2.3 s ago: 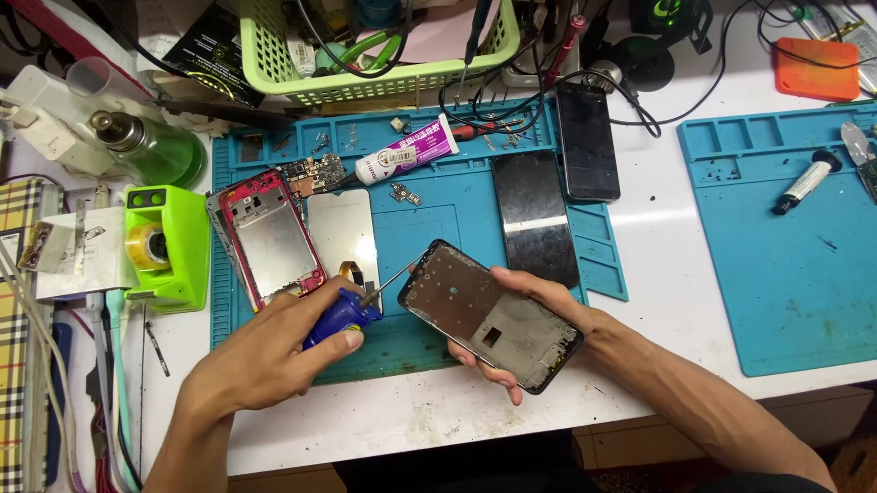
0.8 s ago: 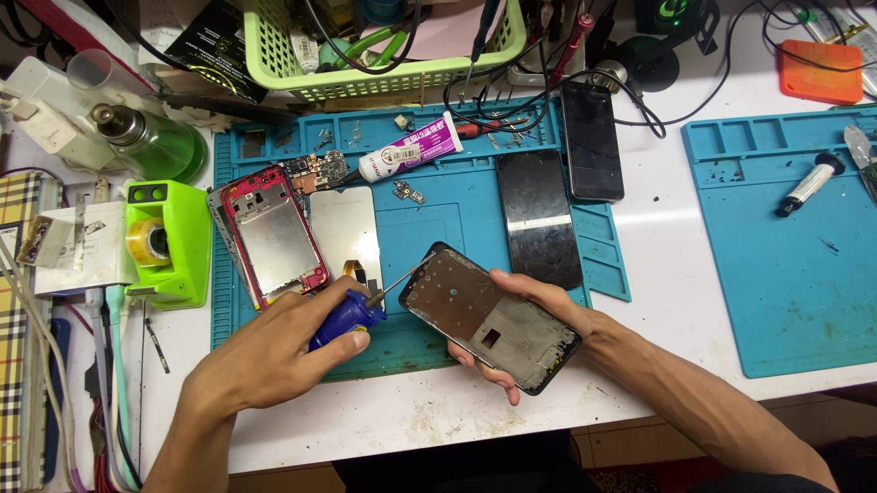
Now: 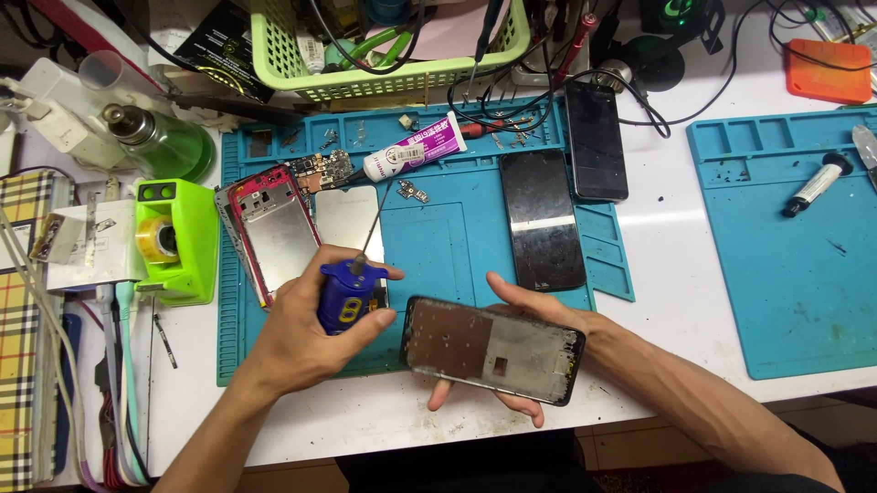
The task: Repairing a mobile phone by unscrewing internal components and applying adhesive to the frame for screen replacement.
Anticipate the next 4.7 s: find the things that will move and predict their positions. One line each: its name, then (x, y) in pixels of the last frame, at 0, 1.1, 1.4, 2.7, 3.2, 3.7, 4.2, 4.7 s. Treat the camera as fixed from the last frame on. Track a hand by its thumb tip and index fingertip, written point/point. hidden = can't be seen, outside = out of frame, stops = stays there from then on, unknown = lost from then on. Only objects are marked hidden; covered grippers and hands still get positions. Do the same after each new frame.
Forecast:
blue electric rotary tool: (345, 296) (363, 300) (355, 305) (360, 305) stops
black phone frame with gray metal plate: (492, 351) (472, 261) (486, 225) (537, 210) (539, 208) (534, 212) (538, 213) (550, 208)
left hand: (392, 315)/(367, 274) (397, 270)/(379, 250) (397, 268)/(396, 264) (370, 318)/(390, 298) (374, 315)/(392, 292) (380, 317)/(394, 288) (382, 317)/(394, 288) (371, 312)/(386, 290)
right hand: (496, 264)/(431, 347) (496, 297)/(427, 204) (466, 289)/(429, 190) (532, 278)/(481, 185) (537, 271)/(482, 184) (533, 277)/(481, 191) (538, 271)/(482, 191) (547, 277)/(491, 183)

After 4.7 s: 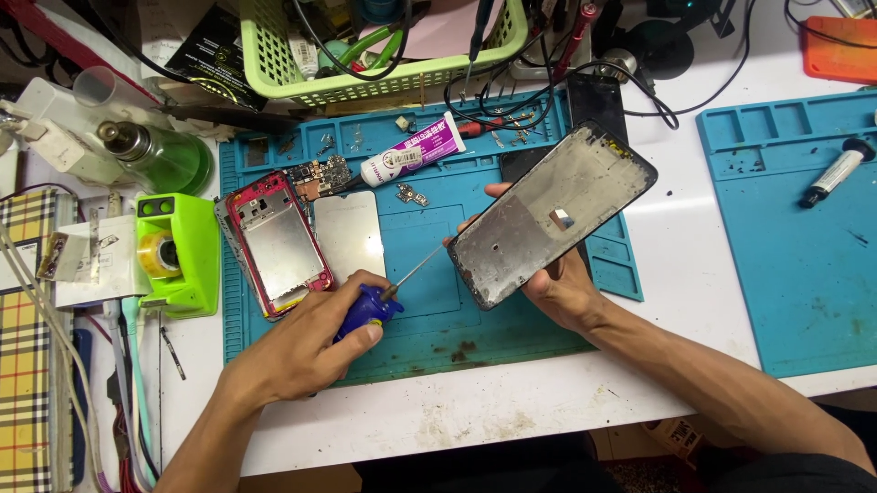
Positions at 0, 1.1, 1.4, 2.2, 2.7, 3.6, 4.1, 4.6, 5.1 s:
black phone frame with gray metal plate: (551, 214) (536, 224) (528, 233) (519, 243) (516, 246) (507, 257) (502, 265) (498, 270) (493, 272)
left hand: (372, 322)/(388, 298) (386, 330)/(395, 299) (394, 331)/(401, 299) stops
right hand: (547, 287)/(490, 187) (532, 295)/(483, 204) (518, 309)/(472, 213) (512, 320)/(465, 224) (511, 321)/(462, 225) (505, 334)/(450, 237) (501, 342)/(446, 245) (493, 348)/(445, 248) (496, 349)/(443, 248)

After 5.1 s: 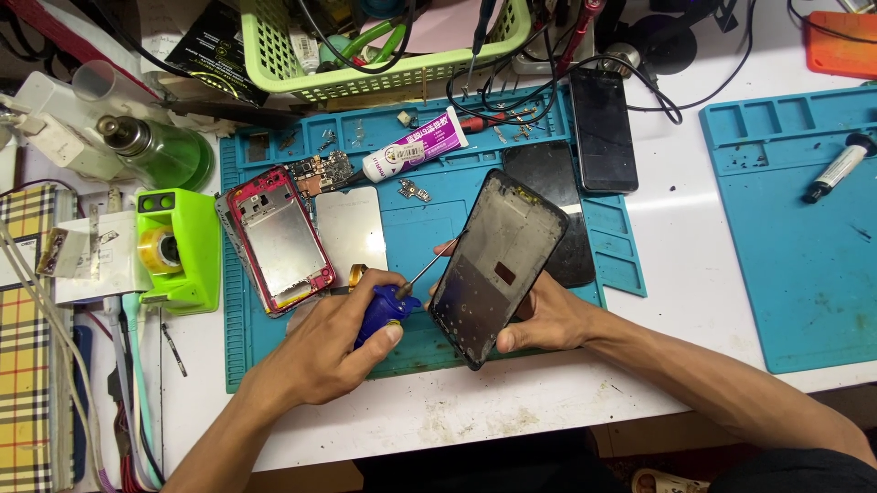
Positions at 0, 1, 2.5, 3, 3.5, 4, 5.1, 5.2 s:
blue electric rotary tool: (380, 312) (378, 309) (369, 309) (367, 305) stops
black phone frame with gray metal plate: (497, 267) (492, 277) (487, 292) (485, 299) (479, 304) (478, 302) (473, 292) (472, 291)
left hand: (398, 326)/(402, 289) (396, 326)/(399, 287) (387, 325)/(395, 288) (383, 321)/(391, 282) (380, 319)/(386, 277) (378, 315)/(385, 275) (381, 313)/(390, 280) (381, 312)/(390, 283)
right hand: (501, 344)/(446, 244) (504, 352)/(439, 259) (516, 358)/(431, 276) (517, 361)/(428, 286) (514, 368)/(427, 292) (520, 356)/(426, 294) (495, 357)/(427, 275) (493, 357)/(426, 273)

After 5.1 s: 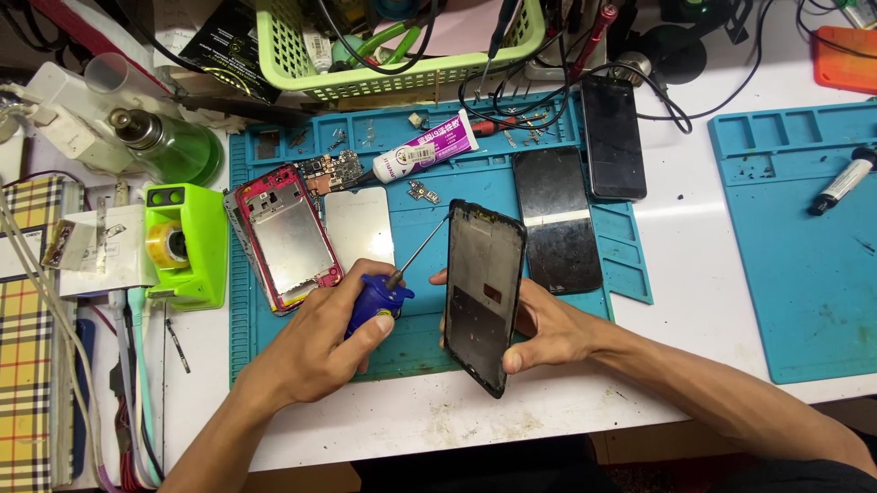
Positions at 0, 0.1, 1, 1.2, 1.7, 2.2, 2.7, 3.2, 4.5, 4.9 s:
blue electric rotary tool: (371, 301) (372, 301) (361, 295) (362, 295) (369, 306) (362, 303) (361, 304) (358, 305) (357, 306) (351, 299)
black phone frame with gray metal plate: (484, 296) (483, 294) (497, 284) (500, 276) (501, 269) (506, 266) (512, 258) (514, 257) (518, 251) (519, 252)
left hand: (389, 314)/(398, 281) (389, 313)/(397, 284) (380, 309)/(383, 271) (378, 305)/(388, 277) (386, 319)/(396, 287) (379, 318)/(391, 288) (378, 318)/(390, 288) (375, 319)/(386, 287) (372, 320)/(384, 290) (365, 312)/(378, 280)
right hand: (506, 362)/(436, 277) (505, 362)/(435, 275) (554, 323)/(442, 293) (553, 318)/(445, 281) (549, 313)/(446, 270) (567, 305)/(450, 278) (577, 285)/(452, 283) (581, 281)/(454, 284) (584, 268)/(459, 281) (585, 268)/(458, 285)

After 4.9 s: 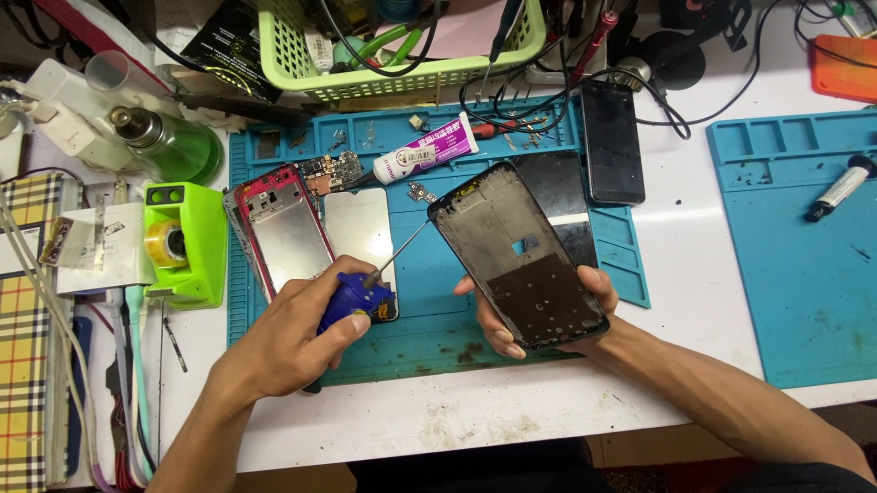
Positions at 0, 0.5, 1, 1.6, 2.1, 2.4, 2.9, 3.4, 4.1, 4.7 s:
black phone frame with gray metal plate: (518, 256) (521, 256) (520, 257) (516, 257) (512, 259) (510, 262) (505, 264) (510, 260) (513, 253) (493, 277)
left hand: (364, 314)/(377, 283) (363, 314)/(374, 280) (362, 315)/(372, 279) (358, 315)/(363, 281) (360, 315)/(364, 281) (360, 312)/(364, 281) (362, 312)/(366, 279) (358, 303)/(360, 273) (362, 310)/(366, 280) (365, 312)/(367, 280)
right hand: (584, 273)/(457, 289) (587, 265)/(462, 292) (587, 258)/(465, 298) (579, 251)/(469, 304) (571, 248)/(472, 312) (566, 248)/(468, 314) (559, 248)/(466, 318) (564, 239)/(472, 315) (569, 240)/(469, 301) (541, 255)/(453, 290)

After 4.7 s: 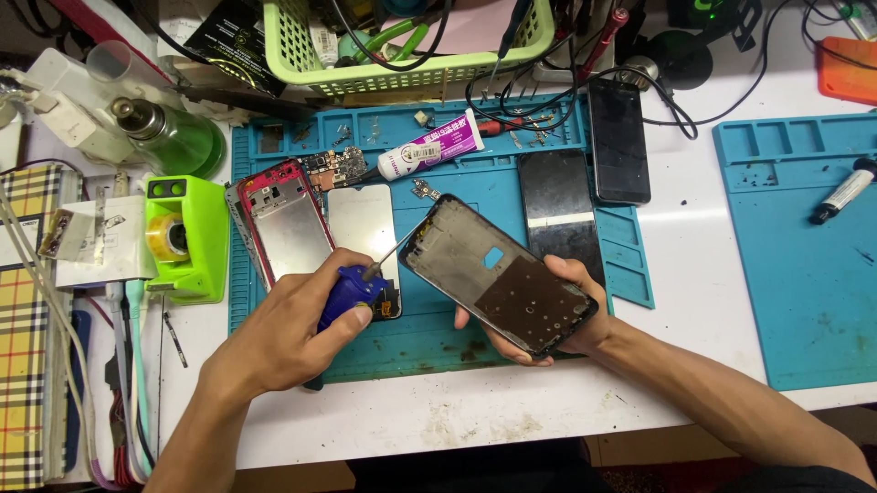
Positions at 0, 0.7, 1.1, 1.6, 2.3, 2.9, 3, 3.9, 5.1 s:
blue electric rotary tool: (349, 293) (347, 296) (351, 300) (345, 292) (341, 297) (346, 297) (347, 297) (349, 296) (218, 337)
black phone frame with gray metal plate: (499, 277) (498, 284) (498, 286) (494, 299) (498, 286) (497, 288) (496, 289) (500, 286) (483, 265)
left hand: (369, 309)/(371, 278) (366, 314)/(370, 278) (369, 317)/(374, 284) (362, 307)/(364, 275) (359, 316)/(366, 277) (365, 314)/(371, 282) (364, 314)/(371, 280) (368, 316)/(372, 280) (251, 311)/(212, 283)
right hand: (549, 255)/(458, 289) (545, 261)/(455, 276) (543, 263)/(452, 282) (537, 272)/(449, 283) (545, 255)/(456, 278) (541, 258)/(452, 274) (539, 262)/(451, 275) (549, 260)/(457, 278) (532, 277)/(439, 275)

